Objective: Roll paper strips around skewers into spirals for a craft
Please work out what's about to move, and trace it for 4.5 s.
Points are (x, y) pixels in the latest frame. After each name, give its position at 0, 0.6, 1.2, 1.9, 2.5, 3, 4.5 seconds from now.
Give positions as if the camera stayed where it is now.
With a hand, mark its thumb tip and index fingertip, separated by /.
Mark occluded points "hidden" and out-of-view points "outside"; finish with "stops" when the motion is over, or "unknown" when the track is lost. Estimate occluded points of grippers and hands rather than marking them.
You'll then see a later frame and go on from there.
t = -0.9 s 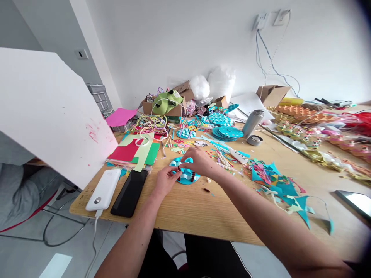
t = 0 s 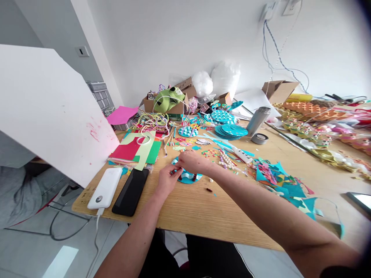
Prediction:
left hand: (182, 170)/(182, 172) (183, 170)/(182, 168) (181, 169)/(181, 171) (175, 165)/(179, 165) (171, 170)/(173, 168) (169, 169)/(169, 163) (165, 165)/(160, 156)
right hand: (178, 163)/(182, 167) (186, 150)/(187, 157) (180, 164)/(180, 165) (199, 149)/(196, 148) (244, 138)/(239, 136) (265, 139)/(261, 142) (229, 153)/(227, 152)

